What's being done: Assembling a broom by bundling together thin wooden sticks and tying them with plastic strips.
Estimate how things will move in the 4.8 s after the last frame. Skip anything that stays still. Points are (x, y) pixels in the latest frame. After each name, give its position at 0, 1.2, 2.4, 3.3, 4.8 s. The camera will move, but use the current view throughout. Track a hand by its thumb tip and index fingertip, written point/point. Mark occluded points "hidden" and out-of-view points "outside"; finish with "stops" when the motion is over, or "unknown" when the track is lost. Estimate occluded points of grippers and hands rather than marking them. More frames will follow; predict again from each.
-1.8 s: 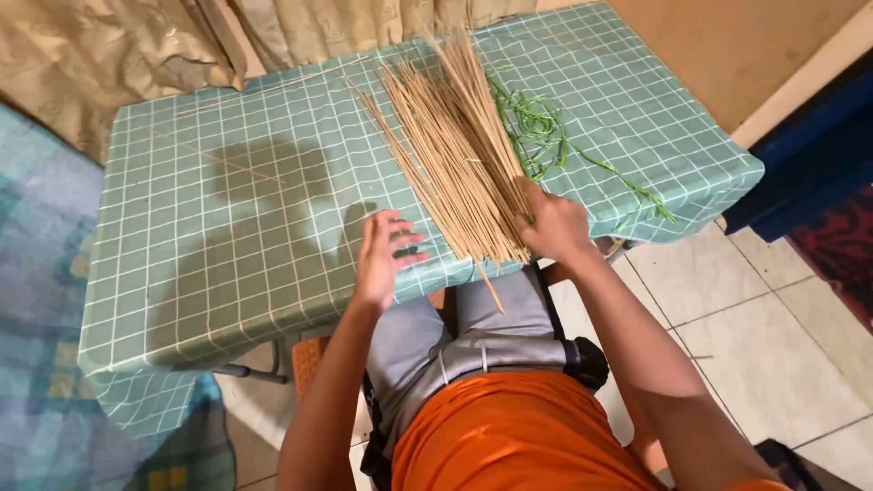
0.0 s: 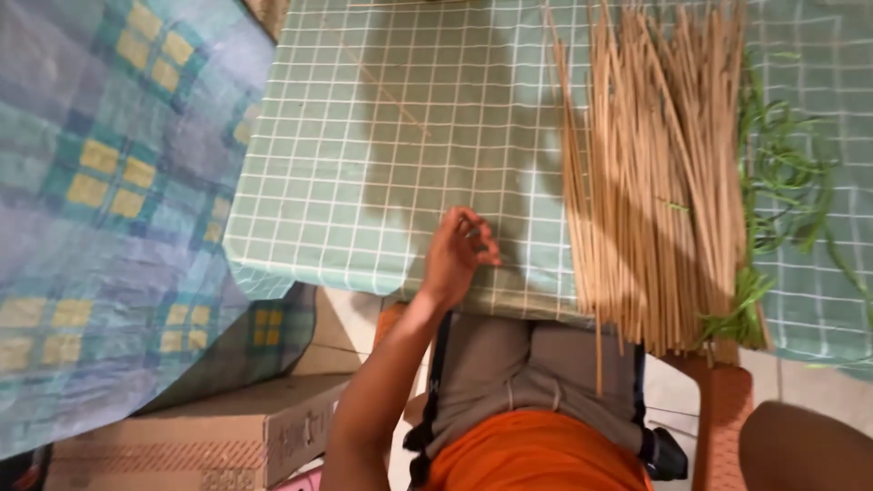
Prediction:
left hand: (451, 213)/(474, 220) (496, 252)/(496, 253) (542, 284)/(556, 280) (531, 257)/(536, 259) (517, 251)/(537, 247)
right hand: (724, 383)/(735, 360) (605, 287)/(618, 280) (570, 303)/(570, 299) (575, 313)/(579, 305) (553, 320)/(548, 304)

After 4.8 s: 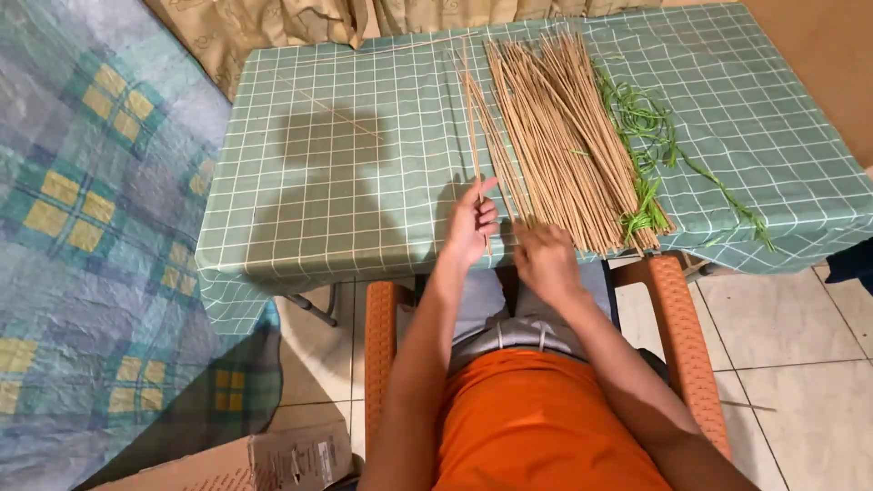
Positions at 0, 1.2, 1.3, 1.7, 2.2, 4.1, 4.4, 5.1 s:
untied bunch of thin wooden sticks: (473, 147) (465, 146) (464, 146) (465, 147) (460, 166) (463, 161) (465, 164) (469, 155)
left hand: (479, 180)/(498, 181) (486, 189)/(494, 204) (485, 190)/(494, 204) (486, 190)/(493, 194) (473, 186)/(490, 192) (475, 185)/(487, 200) (478, 184)/(490, 201) (491, 186)/(495, 202)
right hand: (519, 246)/(512, 228) (497, 249)/(494, 240) (498, 249)/(492, 242) (494, 258)/(484, 249) (547, 234)/(554, 227) unknown

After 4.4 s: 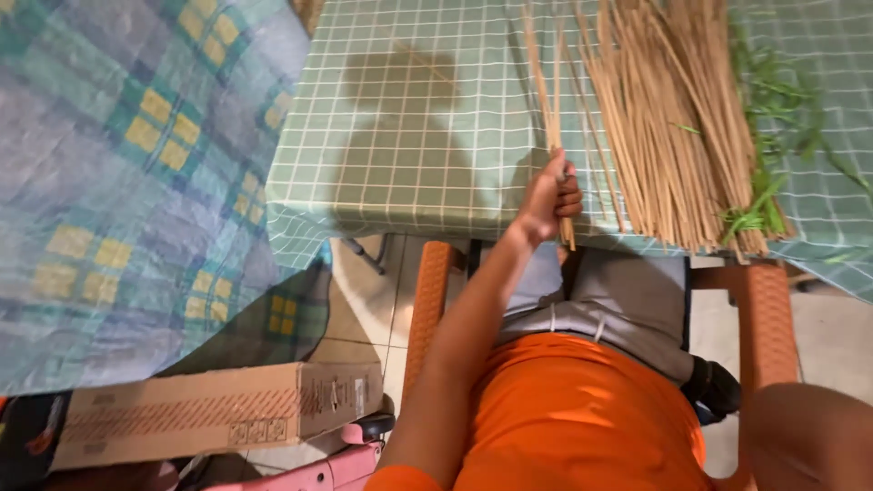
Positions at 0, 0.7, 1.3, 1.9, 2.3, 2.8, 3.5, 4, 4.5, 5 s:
untied bunch of thin wooden sticks: (551, 125) (559, 115) (548, 116) (550, 113) (551, 113) (557, 113) (567, 110) (559, 112) stops
left hand: (562, 150)/(572, 172) (578, 155)/(577, 174) (563, 150)/(570, 172) (548, 148)/(571, 173) (554, 150)/(573, 174) (584, 155)/(593, 171) (583, 160)/(585, 171) (565, 160)/(577, 166) (546, 150)/(574, 173) (546, 150)/(572, 172)

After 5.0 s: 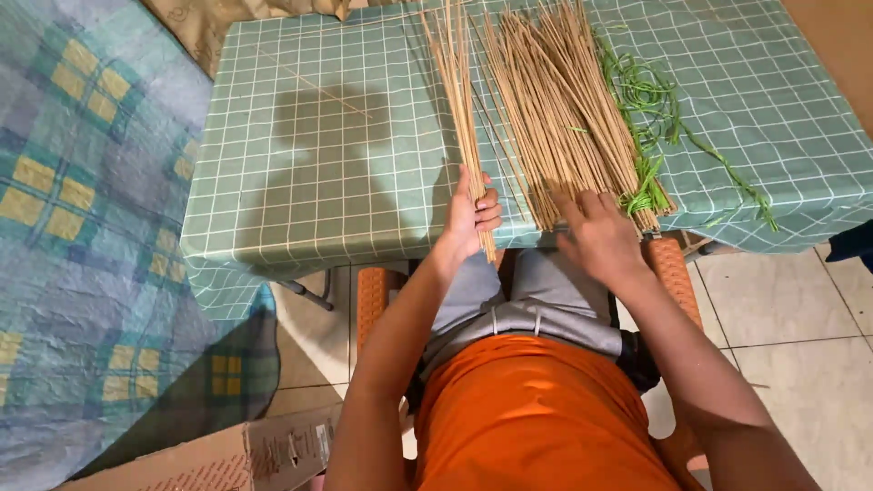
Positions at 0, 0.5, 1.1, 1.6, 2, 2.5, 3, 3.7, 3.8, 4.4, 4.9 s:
untied bunch of thin wooden sticks: (465, 130) (466, 130) (499, 132) (481, 132) (469, 130) (462, 134) (464, 134) (452, 132) (447, 133) (470, 125) (467, 125)
left hand: (461, 164)/(488, 182) (468, 164)/(490, 182) (516, 165)/(520, 185) (499, 172)/(498, 182) (464, 162)/(493, 185) (456, 162)/(484, 183) (461, 163)/(487, 185) (481, 170)/(489, 183) (468, 167)/(484, 180) (481, 164)/(493, 189) (474, 163)/(495, 187)
right hand: (564, 236)/(561, 204) (567, 207)/(567, 214) (514, 261)/(505, 249) (506, 270)/(498, 255) (504, 257)/(489, 247) (524, 229)/(505, 214) (538, 226)/(537, 224) (500, 264)/(504, 265) (502, 260)/(507, 261) (493, 266)/(498, 243) (494, 262)/(501, 236)

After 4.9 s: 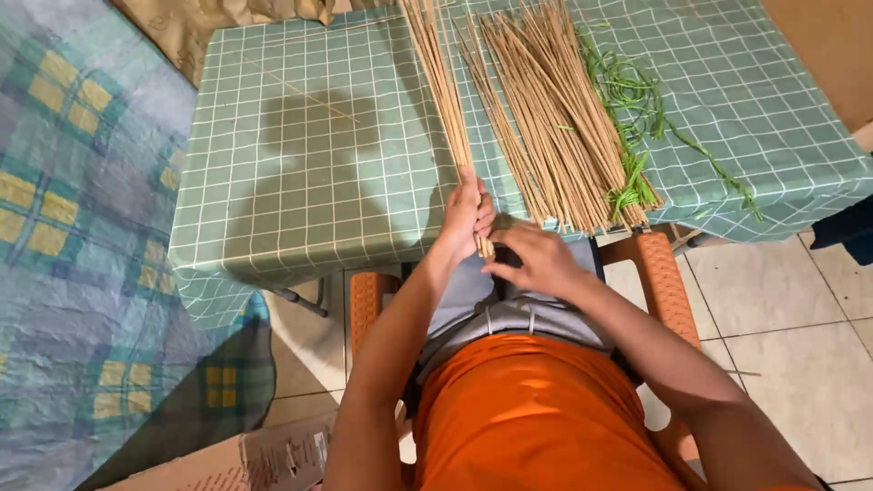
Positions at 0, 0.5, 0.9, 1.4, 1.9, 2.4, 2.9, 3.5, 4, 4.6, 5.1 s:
right hand: (485, 263)/(491, 237) (536, 221)/(534, 218) (519, 242)/(520, 243) (490, 266)/(491, 248) (567, 231)/(559, 194) (569, 199)/(571, 193) (496, 260)/(498, 261) (484, 275)/(485, 261) (487, 267)/(498, 230) (490, 258)/(497, 235) (572, 201)/(575, 196)

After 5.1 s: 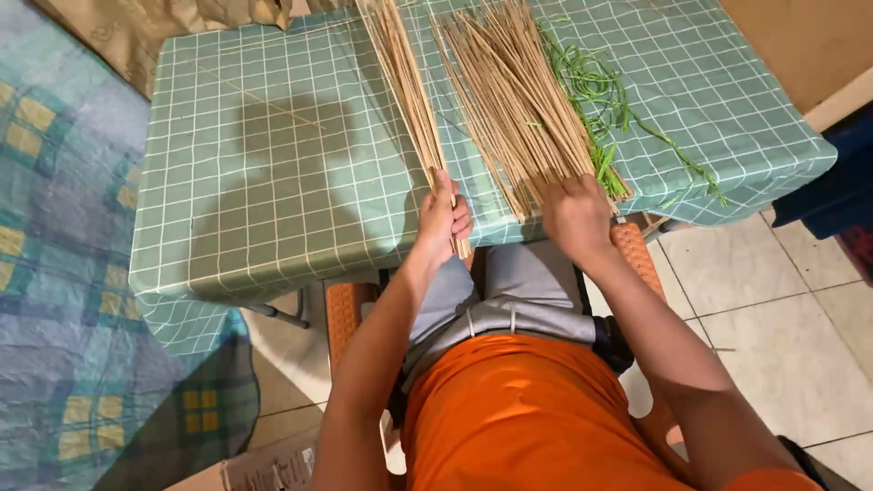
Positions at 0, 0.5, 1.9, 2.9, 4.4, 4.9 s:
untied bunch of thin wooden sticks: (423, 127) (424, 131) (427, 128) (427, 130) (417, 138) (397, 130)
left hand: (437, 170)/(458, 193) (448, 172)/(462, 190) (421, 174)/(458, 204) (467, 174)/(481, 189) (462, 176)/(464, 209) (443, 172)/(444, 202)
right hand: (545, 197)/(548, 192) (503, 245)/(502, 244) (542, 202)/(553, 177) (492, 240)/(494, 239) (479, 275)/(482, 237) (547, 203)/(566, 192)

